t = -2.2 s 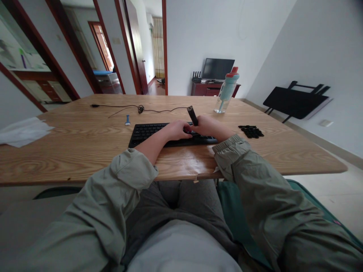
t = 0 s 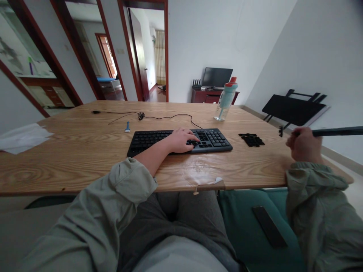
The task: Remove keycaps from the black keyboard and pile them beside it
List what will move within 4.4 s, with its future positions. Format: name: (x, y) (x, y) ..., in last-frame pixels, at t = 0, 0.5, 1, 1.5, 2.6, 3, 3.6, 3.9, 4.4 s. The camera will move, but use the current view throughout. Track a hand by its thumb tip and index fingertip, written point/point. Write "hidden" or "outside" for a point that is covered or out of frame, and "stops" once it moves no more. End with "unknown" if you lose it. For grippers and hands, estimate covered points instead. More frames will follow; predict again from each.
black stick-shaped prying tool: (332, 132) (315, 137) (289, 164) (286, 168) (276, 141) (258, 130) (226, 110) (188, 115) (202, 121)
long black keycap: (281, 131) (277, 163) (276, 165) hidden (268, 150) (267, 149) (265, 147) stops
left hand: (192, 146)/(198, 143) (192, 147)/(197, 144) (190, 145)/(193, 144) (190, 146)/(196, 144) (189, 142)/(195, 140) (159, 125)/(163, 124) (145, 128)/(147, 127) (146, 128)/(149, 127) (181, 141)/(185, 140)
right hand: (295, 132)/(298, 133) (286, 136)/(284, 140) (286, 173)/(283, 165) (281, 174)/(274, 169) (271, 147)/(271, 147) unknown

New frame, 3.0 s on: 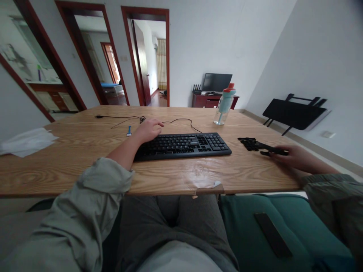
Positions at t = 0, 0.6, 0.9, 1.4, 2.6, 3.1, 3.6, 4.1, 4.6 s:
black stick-shaped prying tool: (257, 135) (224, 116) (188, 120) (201, 126) (202, 131) (205, 133) (207, 133) (202, 129) (206, 153)
left hand: (160, 130)/(164, 128) (146, 133)/(148, 132) (148, 133)/(150, 131) (181, 145)/(185, 144) (183, 148)/(184, 146) stops

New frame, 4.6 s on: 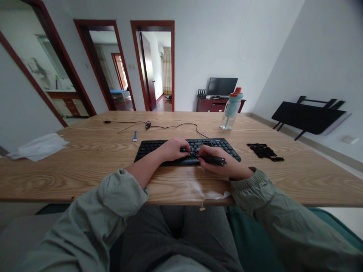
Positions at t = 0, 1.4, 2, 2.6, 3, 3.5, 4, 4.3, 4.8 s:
black stick-shaped prying tool: (213, 160) (207, 141) (203, 136) (206, 137) (207, 137) (200, 136) (203, 132) (209, 135) (218, 140)
right hand: (200, 161)/(201, 160) (192, 150)/(193, 152) (190, 149)/(194, 149) (192, 149)/(195, 151) (193, 148)/(193, 150) (191, 150)/(192, 151) (190, 148)/(193, 148) (193, 142)/(198, 146) (198, 147)/(205, 146)

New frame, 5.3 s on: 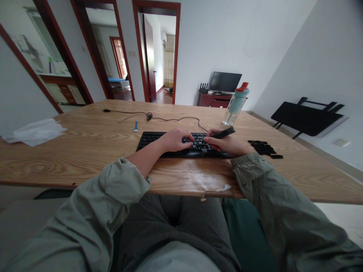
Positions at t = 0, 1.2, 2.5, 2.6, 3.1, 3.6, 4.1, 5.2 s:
black stick-shaped prying tool: (222, 134) (215, 131) (214, 135) (215, 134) (214, 132) (214, 132) (214, 131) (213, 142)
left hand: (191, 144)/(194, 143) (197, 154)/(199, 145) (192, 143)/(194, 137) (192, 143)/(194, 138) (191, 150)/(194, 142) (190, 149)/(194, 141) (190, 147)/(192, 140) (189, 150)/(191, 137)
right hand: (202, 139)/(207, 141) (205, 137)/(203, 135) (198, 141)/(205, 142) (198, 139)/(206, 143) (198, 135)/(208, 144) (198, 134)/(207, 143) (199, 134)/(206, 143) (198, 142)/(205, 149)

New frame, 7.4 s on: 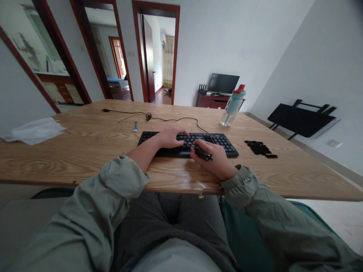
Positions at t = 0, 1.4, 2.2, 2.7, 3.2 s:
black stick-shaped prying tool: (202, 154) (199, 131) stops
left hand: (184, 142)/(189, 138) (181, 142)/(187, 140) (184, 147)/(187, 147) (181, 143)/(183, 142) (185, 148)/(187, 147)
right hand: (192, 150)/(195, 152) (187, 141)/(191, 143) (186, 145)/(188, 146) stops

